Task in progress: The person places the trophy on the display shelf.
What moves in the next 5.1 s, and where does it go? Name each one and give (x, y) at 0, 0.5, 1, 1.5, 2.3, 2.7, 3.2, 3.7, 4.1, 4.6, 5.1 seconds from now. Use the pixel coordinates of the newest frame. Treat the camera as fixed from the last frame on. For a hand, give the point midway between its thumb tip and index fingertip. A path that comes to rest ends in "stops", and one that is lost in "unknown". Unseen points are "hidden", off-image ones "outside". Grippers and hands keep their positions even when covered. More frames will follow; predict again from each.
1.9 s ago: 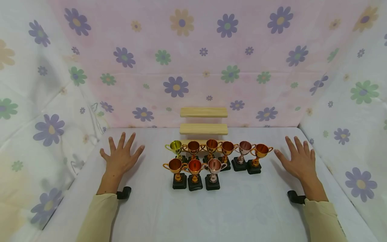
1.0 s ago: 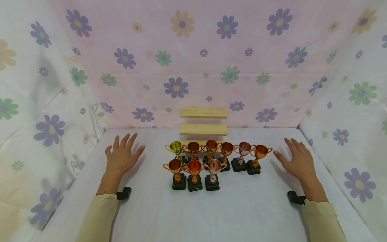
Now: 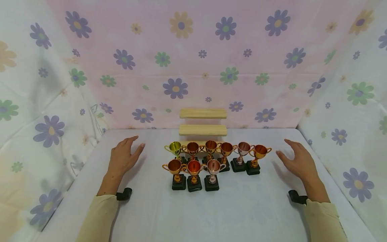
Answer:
orange-gold trophy with black base: (256, 160) (256, 160) (256, 160) (256, 160) (256, 160) (256, 160) (257, 160) (257, 160) (258, 159) (264, 153) (266, 149)
left hand: (136, 141) (141, 140) (148, 139) (162, 137) (171, 145) (175, 146) stops
right hand: (277, 146) (276, 145) (278, 143) (273, 143) (259, 149) (256, 151) (253, 152) (252, 152) (255, 152) (261, 148) (264, 142)

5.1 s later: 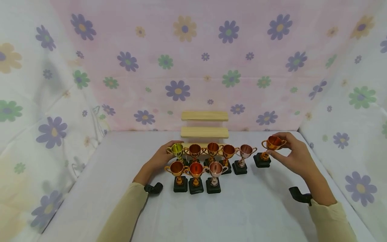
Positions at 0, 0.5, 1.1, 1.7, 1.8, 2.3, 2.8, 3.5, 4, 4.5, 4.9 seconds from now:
orange-gold trophy with black base: (268, 151) (271, 142) (264, 123) (250, 110) (247, 109) (230, 103) (213, 101) (200, 102) (197, 103) (194, 102) (191, 101)
right hand: (266, 145) (269, 134) (262, 115) (248, 101) (245, 99) (227, 94) (208, 93) (195, 94) (193, 94) (190, 93) (188, 94)

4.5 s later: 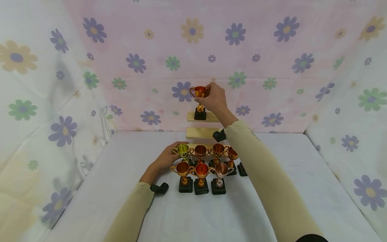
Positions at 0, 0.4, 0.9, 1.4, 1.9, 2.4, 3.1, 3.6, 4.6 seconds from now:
pinkish silver trophy with black base: (242, 169) (242, 169) (242, 169) (242, 169) (242, 169) (242, 169) (242, 169) (242, 169) (253, 161)
right hand: (196, 94) (194, 95) (196, 94) (211, 95) (226, 105) (238, 124) (250, 140) (245, 151) (244, 156)

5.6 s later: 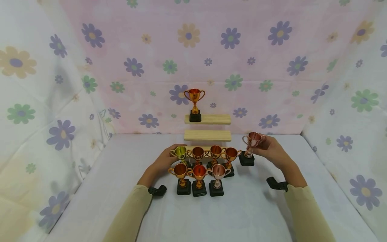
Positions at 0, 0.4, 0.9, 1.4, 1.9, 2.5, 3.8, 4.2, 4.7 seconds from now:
pinkish silver trophy with black base: (250, 149) (247, 137) (242, 125) (234, 116) (227, 110) (221, 108) (214, 106) stops
right hand: (244, 147) (242, 135) (238, 125) (230, 114) (223, 109) (217, 106) (210, 104) stops

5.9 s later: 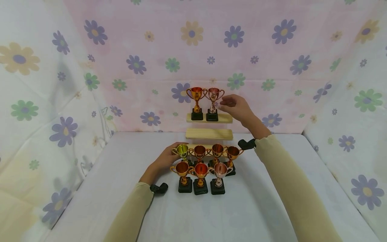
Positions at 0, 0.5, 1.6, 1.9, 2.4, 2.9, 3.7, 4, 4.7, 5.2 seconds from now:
orange-gold trophy with black base: (231, 161) (231, 161) (231, 161) (231, 161) (233, 160) (237, 156) (243, 139) (243, 127) (234, 108) (230, 106)
right hand: (217, 103) (231, 114) (229, 155) (227, 156) (229, 155) (233, 150) (241, 132) (241, 119) (233, 102) (227, 99)

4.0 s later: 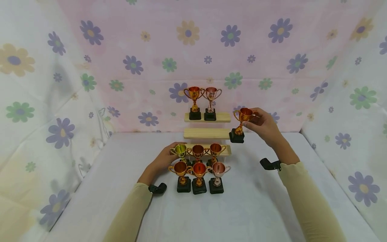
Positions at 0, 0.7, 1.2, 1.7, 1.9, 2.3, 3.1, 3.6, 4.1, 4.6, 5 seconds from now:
orange-gold trophy with black base: (241, 126) (232, 107) (227, 105) stops
right hand: (239, 118) (230, 101) (225, 98) (223, 99) (223, 99) (223, 100) (234, 110) (236, 124) (224, 138) (214, 149) (211, 151)

